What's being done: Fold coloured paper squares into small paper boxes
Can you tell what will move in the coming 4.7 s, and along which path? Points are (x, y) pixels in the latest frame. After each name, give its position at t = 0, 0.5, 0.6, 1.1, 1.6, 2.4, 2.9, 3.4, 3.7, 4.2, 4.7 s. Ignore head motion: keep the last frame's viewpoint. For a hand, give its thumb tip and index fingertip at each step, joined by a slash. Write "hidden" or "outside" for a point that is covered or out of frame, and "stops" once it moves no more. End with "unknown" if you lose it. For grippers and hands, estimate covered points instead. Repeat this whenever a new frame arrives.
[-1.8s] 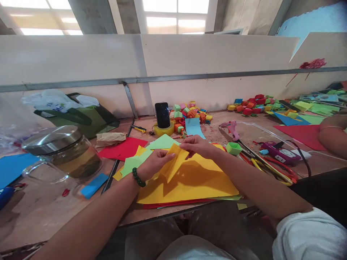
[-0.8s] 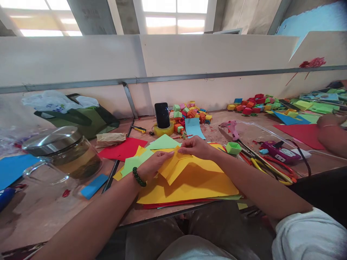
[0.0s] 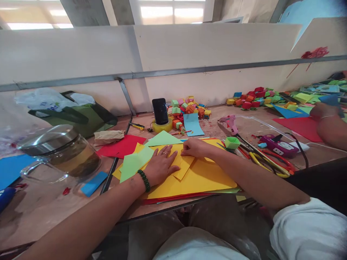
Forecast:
left hand: (179, 166)/(177, 152) (174, 167)/(174, 160) (174, 169)/(173, 168) (173, 170)/(167, 172) (176, 167)/(180, 170) (177, 168)/(179, 171) (175, 171)/(180, 169) (171, 173)/(175, 176) (164, 171)/(177, 154) (167, 171)/(170, 176) (172, 168)/(172, 160)
right hand: (182, 155)/(186, 154) (182, 155)/(186, 155) (182, 155)/(186, 154) (182, 156)/(187, 155) (174, 159)/(186, 155) (174, 154)/(187, 152) (196, 163)/(186, 153) (194, 160)/(182, 161) (182, 155)/(182, 153) (181, 156)/(179, 147) (179, 161)/(181, 153)

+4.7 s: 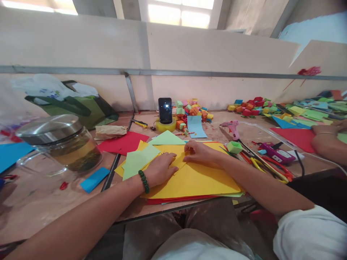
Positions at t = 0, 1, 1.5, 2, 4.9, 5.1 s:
left hand: (176, 167)/(176, 160) (179, 163)/(177, 163) (187, 155)/(183, 165) (185, 157)/(180, 169) unknown
right hand: (183, 161)/(185, 153) (184, 161)/(186, 154) (184, 148)/(187, 151) (183, 148)/(185, 152) (188, 160)/(183, 137) (185, 157)/(179, 135)

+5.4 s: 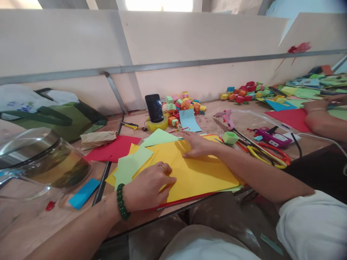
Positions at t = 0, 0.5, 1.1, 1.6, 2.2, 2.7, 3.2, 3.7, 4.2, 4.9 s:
folded yellow paper square: (175, 160) (172, 162) (171, 157) (172, 156) (175, 152) (169, 152) (170, 153) (170, 151) (171, 158) (173, 160)
left hand: (171, 185)/(175, 188) (171, 173)/(173, 155) (163, 171)/(165, 171) (164, 166)/(168, 164) (165, 157)/(168, 151) (165, 161)/(169, 161) (156, 170)/(158, 173) (155, 157)/(158, 155) (167, 158)/(168, 161) (176, 184)/(173, 165)
right hand: (184, 155)/(176, 134) (179, 154)/(177, 154) (177, 154)/(175, 152) (176, 156)/(175, 152) (178, 140)/(178, 139) (178, 161)/(172, 162) (189, 154)/(193, 160) (181, 148)/(179, 150) (181, 151)/(180, 150) (178, 164)/(178, 166)

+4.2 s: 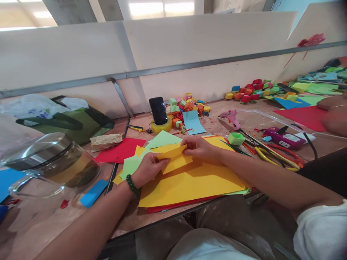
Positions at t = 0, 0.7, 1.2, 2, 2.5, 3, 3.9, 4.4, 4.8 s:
left hand: (171, 160)/(172, 163) (180, 185)/(177, 167) (180, 186)/(166, 180) (178, 173)/(173, 166) (178, 175)/(172, 173) (180, 178)/(172, 172) (175, 174)/(170, 176) (173, 167)/(177, 152) (172, 168)/(180, 157)
right hand: (185, 152)/(184, 151) (182, 165)/(182, 167) (190, 159)/(196, 164) (184, 173)/(181, 165) (181, 160)/(187, 165) (174, 164)/(182, 157) (188, 158)/(193, 156) (183, 149)/(179, 151) (178, 155)/(176, 148)

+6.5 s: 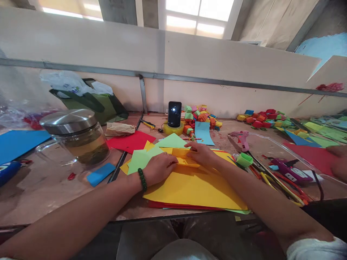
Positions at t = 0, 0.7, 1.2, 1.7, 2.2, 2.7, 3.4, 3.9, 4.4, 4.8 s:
folded yellow paper square: (185, 158) (181, 157) (183, 159) (183, 149) (181, 148) (181, 153) (178, 151) (180, 154) (177, 152) (176, 148)
left hand: (174, 162)/(176, 165) (175, 165)/(175, 168) (165, 170)/(165, 172) (174, 160)/(171, 154) (181, 152)/(183, 148) (183, 153)/(179, 146) (179, 152)/(179, 149) (180, 155)/(179, 154) (177, 153)/(177, 150) (174, 150)/(175, 147)
right hand: (188, 154)/(185, 148) (188, 169)/(186, 173) (204, 170)/(203, 175) (191, 145)/(189, 140) (183, 152)/(184, 152) (182, 152)/(183, 156) (185, 152)/(184, 149) (184, 151)/(183, 145) (193, 142)/(191, 129) (196, 150)/(183, 136)

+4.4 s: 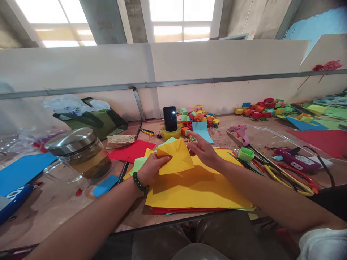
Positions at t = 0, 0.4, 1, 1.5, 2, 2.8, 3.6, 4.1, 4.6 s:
folded yellow paper square: (175, 156) (173, 153) (178, 148) (175, 147) (175, 147) (175, 148) (175, 149) (174, 149) (174, 152)
left hand: (175, 157)/(175, 154) (172, 155)/(173, 151) (166, 153)/(166, 136) (175, 156)/(175, 154) (171, 151)/(165, 138) (173, 151)/(172, 150) (173, 153)/(172, 150) (173, 153)/(171, 150) (173, 154)/(173, 152)
right hand: (189, 144)/(186, 132) (193, 151)/(178, 140) (186, 155)/(181, 154) (184, 157)/(181, 157) (182, 151)/(184, 153) (180, 152)/(179, 151) (180, 154)/(180, 150) (179, 156)/(179, 150) (180, 158)/(179, 150)

